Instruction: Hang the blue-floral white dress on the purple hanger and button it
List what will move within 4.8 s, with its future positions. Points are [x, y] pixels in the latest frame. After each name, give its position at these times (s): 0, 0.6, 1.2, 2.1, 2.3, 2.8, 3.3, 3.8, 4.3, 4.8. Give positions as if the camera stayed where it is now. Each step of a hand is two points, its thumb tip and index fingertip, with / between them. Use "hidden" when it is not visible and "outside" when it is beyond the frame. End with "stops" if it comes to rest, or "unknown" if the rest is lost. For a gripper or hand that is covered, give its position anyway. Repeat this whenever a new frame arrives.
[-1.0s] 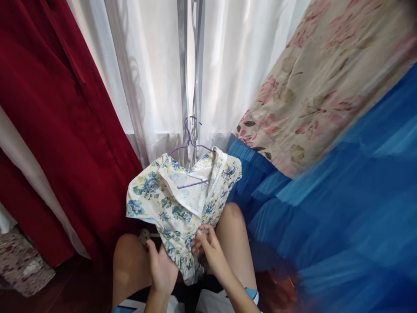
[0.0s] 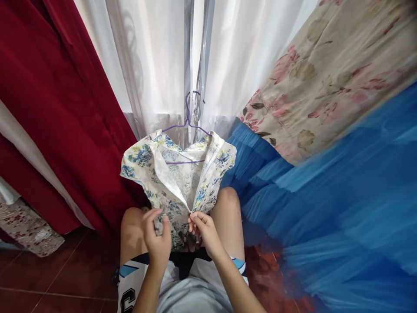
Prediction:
blue-floral white dress: [177, 187] [184, 183] [188, 186] [184, 176] [185, 192] [192, 226] [223, 245] [204, 191] [190, 186] [187, 183]
left hand: [168, 217]/[161, 208] [187, 225]/[187, 229] [182, 166]/[179, 151] [117, 144]/[118, 151] [143, 172]/[147, 176] [214, 223]/[213, 234] [212, 220]/[216, 209] [192, 184]/[185, 187] [136, 164]/[138, 166] [155, 129]/[150, 122]
right hand: [190, 214]/[189, 223] [186, 156]/[185, 168] [198, 136]/[191, 145] [192, 173]/[188, 184] [198, 184]/[197, 193] unknown

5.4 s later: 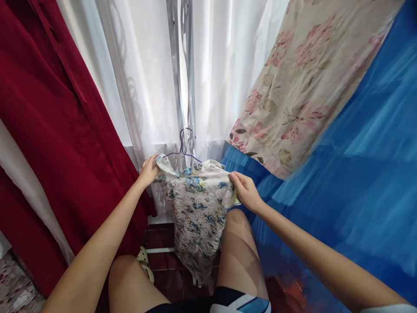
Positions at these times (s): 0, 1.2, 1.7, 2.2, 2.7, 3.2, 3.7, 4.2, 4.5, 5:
blue-floral white dress: [197, 209] hidden hidden [192, 218] [188, 211] [202, 201] [194, 207] [199, 215] [203, 202] [209, 210]
purple wire hanger: [182, 161] hidden hidden [199, 167] stops
right hand: [230, 176]/[234, 188] outside/[176, 312] [208, 309]/outside [212, 246]/[211, 240] [199, 228]/[199, 235] [199, 243]/[203, 255] [203, 165]/[202, 172] [205, 169]/[204, 177] [203, 182]/[206, 190] [226, 198]/[226, 206]

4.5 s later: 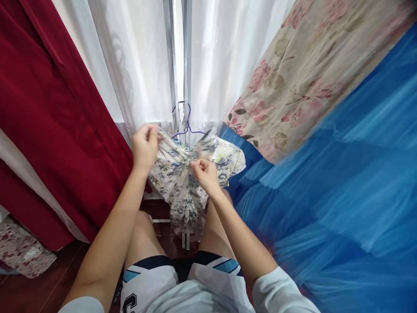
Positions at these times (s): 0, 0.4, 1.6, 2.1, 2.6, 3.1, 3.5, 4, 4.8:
blue-floral white dress: [190, 181] [198, 189] [198, 214] [186, 227] [180, 211] [178, 198] [173, 197] [175, 200] [171, 194]
left hand: [155, 131]/[159, 135] [164, 173]/[165, 179] [192, 211]/[196, 200] [169, 230]/[164, 231] [143, 207]/[147, 212] unknown
right hand: [192, 162]/[195, 170] [216, 178]/[215, 186] [188, 195]/[181, 206] [200, 226]/[197, 228] [209, 171]/[207, 173] [199, 166]/[204, 173] [194, 169]/[201, 176] [195, 170]/[202, 176] [192, 177]/[200, 182]

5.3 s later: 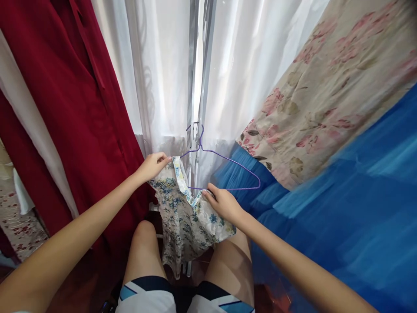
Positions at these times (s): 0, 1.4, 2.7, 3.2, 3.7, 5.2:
blue-floral white dress: [186, 216] [194, 204] hidden hidden [177, 207] [182, 196]
purple wire hanger: [205, 167] [205, 167] hidden hidden [184, 157] [184, 157]
left hand: [172, 159]/[168, 163] [176, 158]/[176, 154] unknown
right hand: [204, 193]/[209, 197] [240, 172]/[229, 180] unknown

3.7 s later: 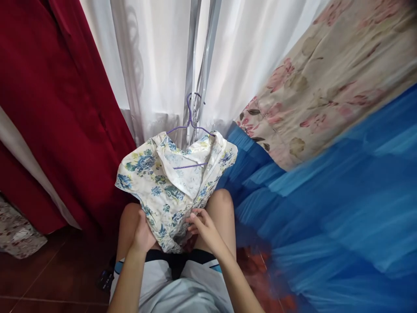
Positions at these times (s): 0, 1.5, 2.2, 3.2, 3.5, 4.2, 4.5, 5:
blue-floral white dress: [175, 190] [182, 178] [183, 180] [199, 214] [200, 229] [200, 186] [187, 189] [186, 170]
left hand: [161, 211]/[165, 202] [188, 230]/[195, 230] [180, 134]/[179, 140] [210, 203]/[214, 207] [194, 208]/[196, 185] [177, 204]/[178, 199] [141, 197]/[148, 196] [149, 127]/[152, 120]
right hand: [192, 213]/[192, 213] [188, 143]/[188, 150] [188, 152]/[190, 159] [198, 184]/[196, 194] [200, 210]/[193, 210] [205, 137]/[208, 140] [205, 144]/[202, 138] [213, 138]/[212, 141]

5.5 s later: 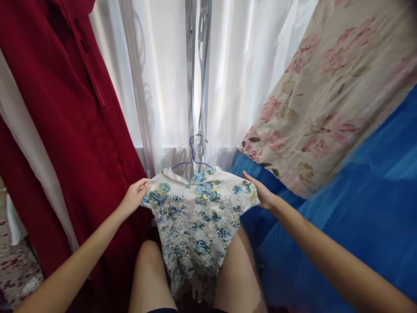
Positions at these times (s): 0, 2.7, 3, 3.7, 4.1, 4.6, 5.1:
blue-floral white dress: [197, 217] [199, 222] [188, 219] [197, 221] [195, 219] [192, 228] [190, 219]
purple wire hanger: [193, 167] [213, 176] [200, 172] [202, 174] [205, 174] [210, 174] [210, 174]
right hand: [239, 176]/[231, 188] [244, 206]/[246, 177] [237, 199]/[231, 168] [242, 196]/[237, 169] [247, 193]/[237, 166] [204, 227]/[212, 199] [214, 170]/[219, 186]

